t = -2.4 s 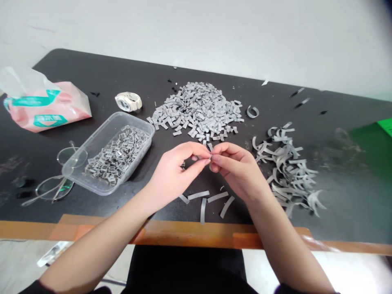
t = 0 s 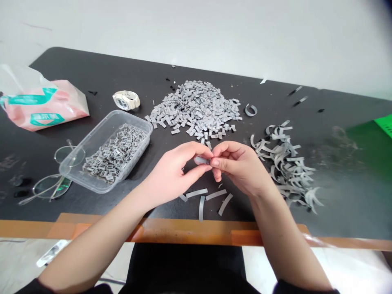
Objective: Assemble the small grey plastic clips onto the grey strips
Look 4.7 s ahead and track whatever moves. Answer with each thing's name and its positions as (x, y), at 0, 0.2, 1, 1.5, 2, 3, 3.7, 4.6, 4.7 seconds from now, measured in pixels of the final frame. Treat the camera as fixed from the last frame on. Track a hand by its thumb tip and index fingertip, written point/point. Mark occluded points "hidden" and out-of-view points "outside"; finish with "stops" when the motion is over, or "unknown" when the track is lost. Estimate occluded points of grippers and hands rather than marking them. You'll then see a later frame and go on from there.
grey strip: (202, 161) (200, 159) (201, 160) (204, 153) (210, 154) (206, 154) (206, 152) hidden hidden
small grey clip: (208, 162) (208, 159) (207, 158) (207, 157) (210, 154) (208, 155) (206, 153) hidden hidden
left hand: (207, 164)/(212, 162) (205, 162)/(212, 155) (209, 158)/(203, 150) (205, 160)/(207, 148) (202, 155)/(206, 150) (204, 154)/(202, 157) (202, 154)/(204, 158) (181, 160)/(183, 161) (180, 163)/(181, 163)
right hand: (207, 166)/(212, 159) (210, 158)/(215, 155) (205, 168)/(207, 161) (212, 160)/(213, 158) (211, 158)/(214, 152) (207, 157)/(208, 152) (204, 159)/(207, 158) (196, 186)/(191, 179) (193, 197)/(191, 194)

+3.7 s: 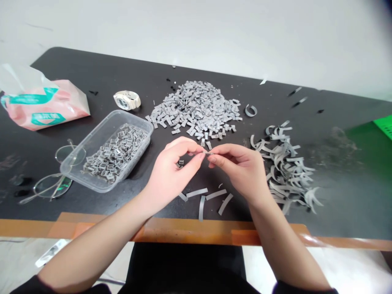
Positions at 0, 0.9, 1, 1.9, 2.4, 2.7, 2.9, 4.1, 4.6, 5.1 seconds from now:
grey strip: (197, 193) (197, 193) (196, 193) (213, 153) (211, 156) (207, 155) (206, 152) (204, 158) (203, 157) (204, 154)
small grey clip: hidden hidden hidden (204, 147) (208, 154) (205, 155) (203, 151) (209, 160) (203, 157) (203, 155)
left hand: (202, 154)/(204, 158) (181, 160)/(183, 161) (180, 163)/(181, 163) (204, 152)/(200, 149) (207, 157)/(206, 153) (204, 159)/(209, 155) (205, 155)/(207, 150) (212, 164)/(211, 160) (200, 158)/(204, 155) (200, 155)/(203, 152)
right hand: (205, 158)/(208, 158) (196, 185)/(191, 179) (194, 197)/(191, 194) (212, 158)/(214, 151) (209, 158)/(212, 154) (207, 156)/(211, 155) (209, 152)/(209, 153) (208, 167)/(212, 163) (201, 159)/(201, 149) (204, 155)/(204, 157)

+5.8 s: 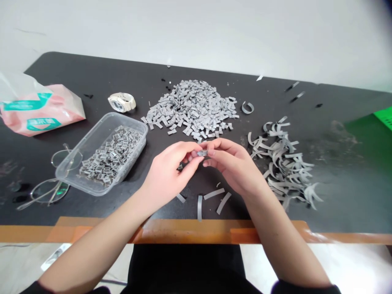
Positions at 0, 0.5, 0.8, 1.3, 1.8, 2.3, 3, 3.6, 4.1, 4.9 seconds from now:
left hand: (196, 156)/(201, 153) (202, 153)/(201, 151) (197, 153)/(199, 146) (204, 154)/(203, 150) (204, 154)/(206, 151) (204, 154)/(207, 152) (195, 156)/(203, 154) (200, 158)/(201, 155) (204, 160)/(202, 162) (198, 157)/(199, 157)
right hand: (205, 152)/(208, 156) (205, 158)/(203, 151) (207, 150)/(208, 145) (206, 151)/(206, 147) (205, 159)/(205, 153) (206, 156)/(207, 155) (203, 155)/(204, 151) (205, 147)/(205, 151) (197, 159)/(207, 150) (201, 156)/(202, 152)

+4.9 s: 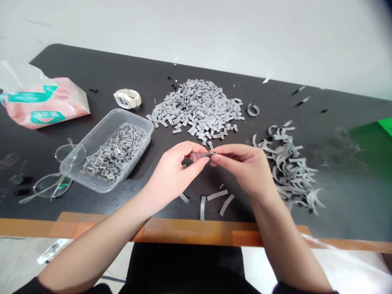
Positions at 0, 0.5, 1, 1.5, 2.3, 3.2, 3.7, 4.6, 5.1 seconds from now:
grey strip: (217, 194) (217, 194) (217, 194) (209, 196) (214, 159) (211, 154) (208, 155) (205, 155) (204, 158)
left hand: (205, 158)/(206, 158) (204, 155)/(205, 158) (182, 154)/(189, 154) (182, 164)/(183, 168) (211, 158)/(207, 159) (210, 158)/(208, 161) (209, 158)/(208, 157) (217, 158)/(212, 156) (210, 162)/(212, 159)
right hand: (209, 157)/(210, 153) (207, 162)/(211, 155) (209, 150)/(212, 131) (212, 194)/(210, 199) (216, 160)/(214, 155) (212, 155)/(212, 153) (213, 152)/(213, 149) (215, 157)/(216, 160) (210, 161)/(215, 156)

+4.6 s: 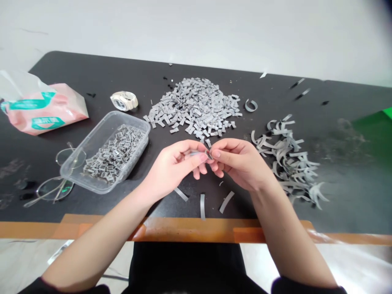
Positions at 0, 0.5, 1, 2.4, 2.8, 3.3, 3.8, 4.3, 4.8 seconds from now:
grey strip: (199, 153) (198, 156) (200, 154) (200, 154) (201, 154) (202, 147) (202, 151) (203, 149) (208, 150)
small grey clip: (209, 154) (206, 156) (209, 155) (203, 153) (204, 153) (203, 148) (203, 152) (205, 149) (208, 151)
left hand: (211, 156)/(207, 154) (206, 160)/(208, 157) (211, 158)/(208, 154) (201, 154)/(199, 154) (201, 154)/(201, 153) (204, 151)/(207, 149) (205, 149)/(203, 153) (204, 152)/(200, 158) (201, 154)/(208, 145)
right hand: (209, 154)/(211, 157) (205, 158)/(210, 153) (208, 158)/(212, 153) (207, 152)/(203, 148) (209, 151)/(205, 147) (206, 152)/(202, 153) (203, 154)/(205, 153) (204, 155)/(208, 154) (207, 156)/(212, 150)

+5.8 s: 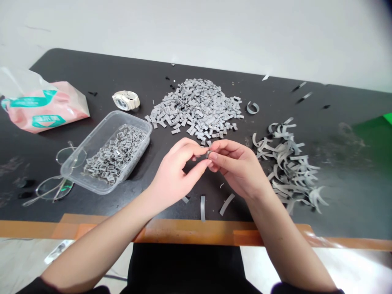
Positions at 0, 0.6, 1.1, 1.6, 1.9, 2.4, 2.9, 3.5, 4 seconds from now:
left hand: (206, 159)/(208, 158) (205, 162)/(209, 162) (212, 167)/(208, 164) (204, 157)/(203, 159) (200, 158)/(199, 163) (205, 158)/(201, 163) (207, 159)/(207, 160) (208, 160)/(204, 168) (208, 160)/(200, 169)

